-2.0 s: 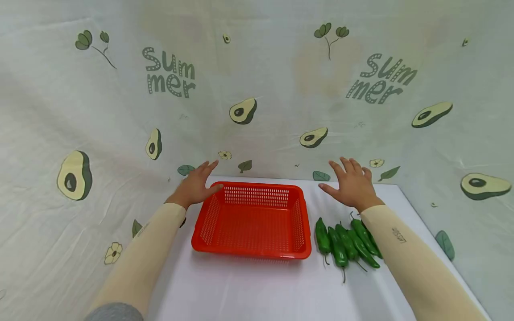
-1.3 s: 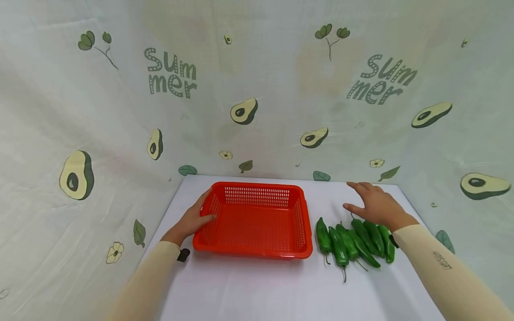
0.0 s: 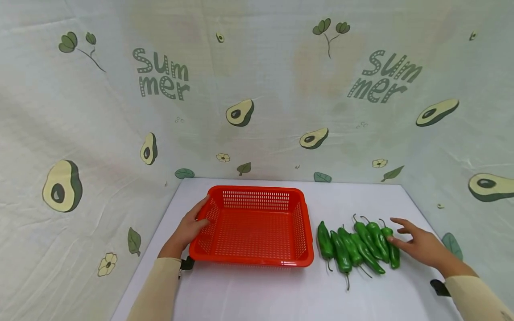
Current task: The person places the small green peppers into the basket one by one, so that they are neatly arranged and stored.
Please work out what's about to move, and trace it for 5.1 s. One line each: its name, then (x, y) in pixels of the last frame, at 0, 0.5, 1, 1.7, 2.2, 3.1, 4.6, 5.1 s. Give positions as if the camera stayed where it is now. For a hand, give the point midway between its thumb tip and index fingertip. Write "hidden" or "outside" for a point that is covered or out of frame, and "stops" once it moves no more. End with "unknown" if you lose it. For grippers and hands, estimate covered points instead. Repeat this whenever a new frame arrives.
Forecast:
small green pepper: (393, 249) (393, 250) (391, 250) (392, 251) (396, 248) (385, 233) (288, 197) (257, 198)
right hand: (396, 232) (396, 238) (394, 238) (392, 240) (398, 238) (388, 224) (288, 188) (256, 190)

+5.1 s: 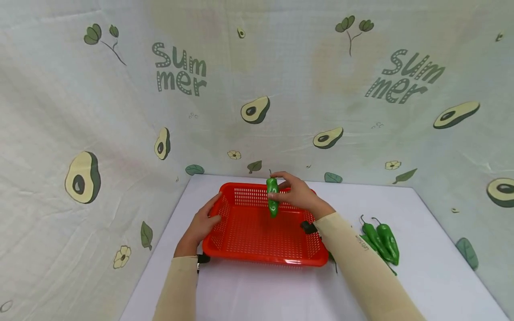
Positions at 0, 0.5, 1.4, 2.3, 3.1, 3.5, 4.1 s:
small green pepper: (272, 196) (247, 200) (236, 214) (234, 224) (231, 227) stops
right hand: (271, 188) (244, 191) (233, 206) (232, 218) (233, 221) stops

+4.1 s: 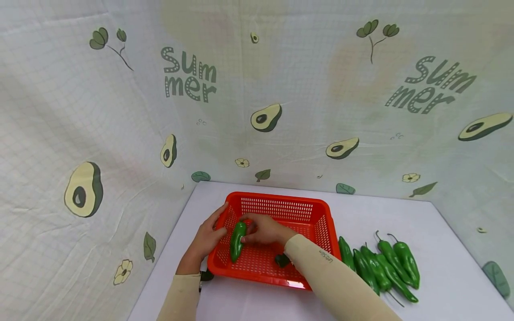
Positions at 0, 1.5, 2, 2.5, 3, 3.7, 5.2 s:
right hand: (240, 234) (241, 236) (244, 236) (249, 233) (271, 226) (347, 227) (413, 253)

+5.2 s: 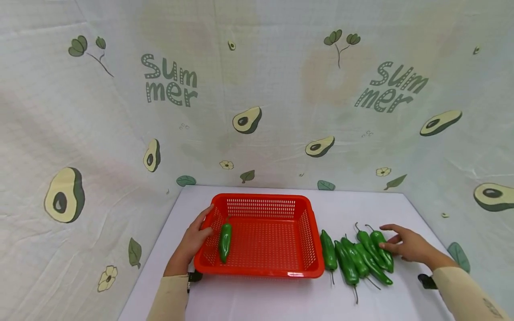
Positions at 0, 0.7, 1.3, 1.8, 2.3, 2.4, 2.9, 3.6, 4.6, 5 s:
small green pepper: (382, 250) (382, 250) (383, 250) (387, 251) (389, 247) (389, 246) (393, 244) (365, 218) (316, 201) (296, 201)
right hand: (386, 240) (385, 241) (385, 241) (390, 242) (391, 239) (391, 239) (392, 236) (366, 209) (318, 192) (298, 192)

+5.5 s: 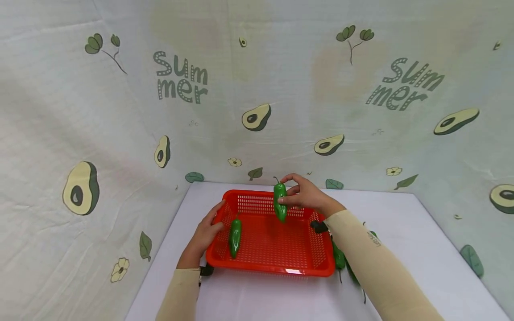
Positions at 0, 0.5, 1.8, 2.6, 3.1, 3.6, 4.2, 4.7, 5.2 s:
small green pepper: (280, 202) (260, 208) (248, 227) (247, 236) (247, 238) stops
right hand: (281, 194) (260, 200) (248, 221) (248, 228) stops

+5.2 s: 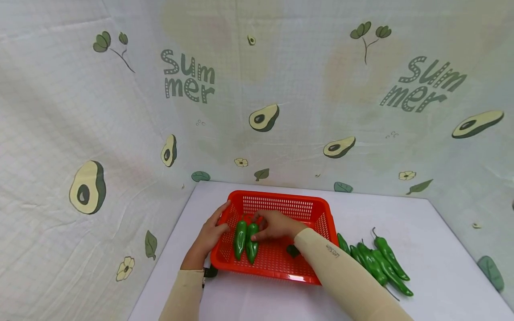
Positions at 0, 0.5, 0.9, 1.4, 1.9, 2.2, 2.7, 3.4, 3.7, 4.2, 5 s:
right hand: (253, 234) (253, 234) (254, 234) (254, 234) (254, 233) (255, 232) (272, 221) (345, 222) (365, 234) (388, 247) (394, 252)

